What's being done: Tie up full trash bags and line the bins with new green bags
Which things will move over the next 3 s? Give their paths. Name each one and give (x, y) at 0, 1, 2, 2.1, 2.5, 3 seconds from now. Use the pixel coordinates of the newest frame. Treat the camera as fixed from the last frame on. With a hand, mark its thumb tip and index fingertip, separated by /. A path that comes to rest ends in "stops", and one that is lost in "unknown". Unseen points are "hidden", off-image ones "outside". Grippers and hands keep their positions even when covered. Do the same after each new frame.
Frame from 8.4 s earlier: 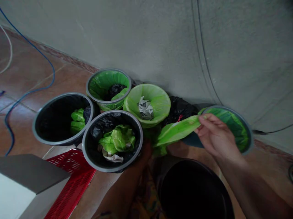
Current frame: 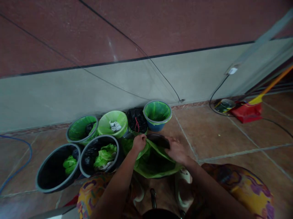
green plastic trash bag: (156, 161) (157, 158) (157, 156) stops
left hand: (144, 139)/(147, 139) (141, 146)/(143, 144) (139, 139)/(139, 144) (139, 138)/(139, 143) (138, 141)/(138, 145) (136, 141)/(138, 146)
right hand: (167, 150)/(165, 140) (162, 138)/(160, 139) (160, 133)/(160, 136) (160, 133)/(160, 135) (160, 134)/(161, 137) (161, 132)/(163, 137)

